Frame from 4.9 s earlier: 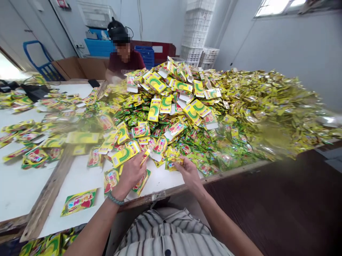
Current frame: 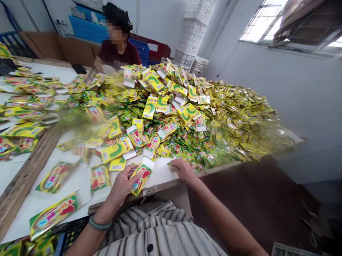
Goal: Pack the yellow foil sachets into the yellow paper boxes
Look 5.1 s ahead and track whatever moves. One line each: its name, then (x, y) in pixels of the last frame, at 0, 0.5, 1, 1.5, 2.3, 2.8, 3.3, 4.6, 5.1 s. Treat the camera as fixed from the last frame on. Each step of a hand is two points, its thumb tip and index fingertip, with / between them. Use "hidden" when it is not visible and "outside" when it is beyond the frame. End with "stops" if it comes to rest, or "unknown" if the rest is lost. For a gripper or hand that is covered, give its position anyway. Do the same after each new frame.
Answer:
yellow paper box: (141, 177) (147, 166) (150, 167) (149, 169) (147, 174) (146, 176) (147, 175) (150, 174) (148, 176)
yellow-green foil sachets: (173, 167) (168, 166) (165, 162) (161, 169) (148, 158) (147, 163) (145, 163) (154, 164) (155, 165)
yellow foil sachet: hidden hidden hidden hidden hidden (170, 156) (165, 158) (160, 159) (158, 163)
left hand: (144, 171)/(140, 166) (147, 164)/(147, 155) (153, 167)/(153, 165) (163, 169)/(159, 165) (151, 159)/(148, 158) (150, 163)/(147, 160) (151, 169)/(147, 164) (155, 169)/(152, 164) (153, 171)/(150, 164)
right hand: (173, 167)/(170, 166) (169, 168)/(172, 164) (165, 160)/(169, 161) (163, 168)/(166, 165) (161, 150)/(161, 147) (165, 157)/(166, 157) (163, 160)/(164, 159) (160, 164)/(160, 161) (157, 165)/(161, 164)

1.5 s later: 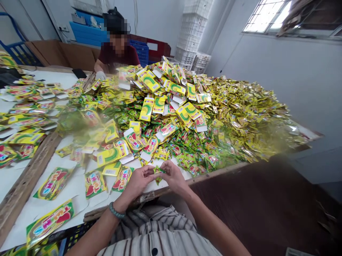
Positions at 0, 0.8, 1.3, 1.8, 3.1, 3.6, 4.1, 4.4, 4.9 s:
yellow paper box: (145, 175) (142, 181) (142, 183) (143, 181) (146, 181) (143, 183) (142, 185) (139, 186) hidden
yellow-green foil sachets: (158, 174) (143, 163) (143, 169) (141, 168) (150, 169) (151, 171) hidden hidden hidden
yellow foil sachet: hidden hidden (167, 160) (162, 162) (156, 164) (154, 169) hidden hidden hidden
left hand: (159, 174)/(156, 170) (146, 165)/(144, 163) (146, 168)/(144, 165) (148, 174)/(144, 169) (151, 175)/(149, 169) (148, 177)/(146, 170) (150, 177)/(148, 172) (145, 173)/(147, 171) unknown
right hand: (160, 173)/(163, 170) (157, 154)/(157, 150) (162, 161)/(164, 161) (160, 165)/(161, 163) (156, 169)/(156, 166) (153, 170)/(158, 169) (152, 176)/(152, 174) (142, 176)/(144, 168) (158, 147)/(148, 144)

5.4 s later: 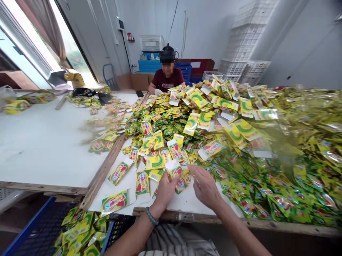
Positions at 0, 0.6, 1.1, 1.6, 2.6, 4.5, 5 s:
yellow paper box: (176, 176) (183, 189) (184, 194) (187, 196) (183, 200) hidden hidden
yellow paper box: (211, 149) (211, 149) (211, 149) (211, 149) (211, 149) (203, 146) (179, 182)
yellow foil sachets: hidden (209, 186) (198, 179) (197, 186) hidden hidden hidden
green-yellow foil sachet: hidden hidden hidden (213, 190) (199, 187) hidden hidden
left hand: (180, 173)/(177, 170) (188, 184)/(183, 178) (191, 187)/(186, 178) (195, 190)/(188, 181) (193, 191)/(188, 183) unknown
right hand: (194, 180)/(185, 168) (210, 179)/(210, 170) (202, 180)/(204, 174) (210, 184)/(211, 179) (200, 182)/(207, 189) (212, 153)/(205, 147) (203, 172)/(196, 162)

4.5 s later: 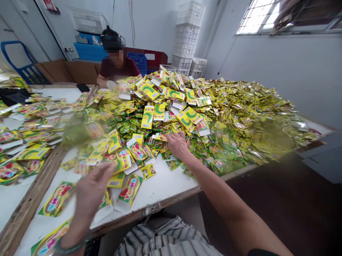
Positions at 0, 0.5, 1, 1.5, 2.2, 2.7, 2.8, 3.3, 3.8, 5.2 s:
yellow paper box: (161, 137) (141, 180) (141, 186) (146, 194) (148, 189) (146, 191) (146, 191) (143, 193) (146, 197) hidden
yellow foil sachets: hidden hidden (167, 164) (162, 178) (157, 174) (154, 174) (154, 175) (152, 176) (155, 178) hidden
green-yellow foil sachets: hidden hidden hidden hidden hidden (170, 171) (168, 176) (166, 180) (170, 178) (164, 180)
right hand: (170, 142)/(164, 138) (164, 162)/(158, 154) (167, 158)/(165, 160) (161, 176)/(160, 175) (168, 166)/(166, 158) (174, 164)/(171, 162) (173, 167)/(170, 165) (169, 183)/(171, 178) (168, 172)/(167, 169) (167, 176)/(169, 175)

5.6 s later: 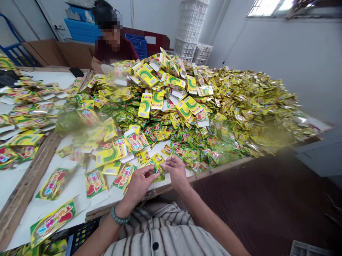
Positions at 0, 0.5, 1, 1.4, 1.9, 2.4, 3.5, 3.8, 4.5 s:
yellow paper box: hidden (149, 168) (152, 170) (151, 172) (150, 175) (148, 178) (113, 153) hidden hidden
green-yellow foil sachets: (158, 171) (161, 161) (159, 161) (164, 160) (157, 164) (157, 163) hidden hidden hidden
yellow foil sachets: hidden hidden hidden hidden hidden hidden (167, 149) (167, 151) (165, 161)
left hand: (161, 174)/(156, 176) (150, 171)/(145, 163) (155, 173)/(149, 161) (157, 163)/(153, 161) (154, 166)/(152, 162) (156, 173)/(157, 164) (124, 167)/(123, 160) unknown
right hand: (161, 163)/(166, 162) (158, 155)/(160, 154) (158, 158)/(157, 157) (161, 155)/(161, 155) (159, 160)/(156, 162) (160, 160)/(157, 157) (154, 157)/(153, 157) (166, 150)/(168, 148) (165, 159)/(165, 156)

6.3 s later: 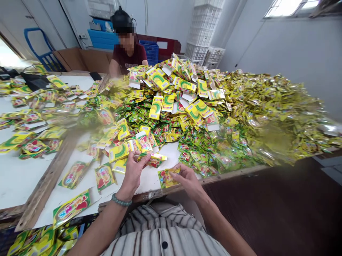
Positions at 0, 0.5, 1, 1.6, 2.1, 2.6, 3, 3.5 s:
yellow paper box: (152, 159) (161, 165) (164, 170) (163, 174) (161, 173) (157, 174) (156, 173) (150, 182)
yellow foil sachets: (169, 178) (183, 159) (180, 163) (175, 166) hidden hidden hidden hidden
left hand: (150, 153)/(141, 152) (155, 161)/(150, 159) (159, 170)/(155, 163) (162, 169)/(160, 164) (163, 167)/(159, 162) (160, 167)/(156, 163) (159, 166)/(155, 162) (151, 176)/(149, 168)
right hand: (172, 173)/(173, 172) (183, 156)/(184, 157) (179, 160)/(181, 161) (174, 163)/(176, 163) (172, 164)/(171, 157) (162, 171)/(164, 156) (160, 169)/(163, 155) (162, 170)/(162, 160)

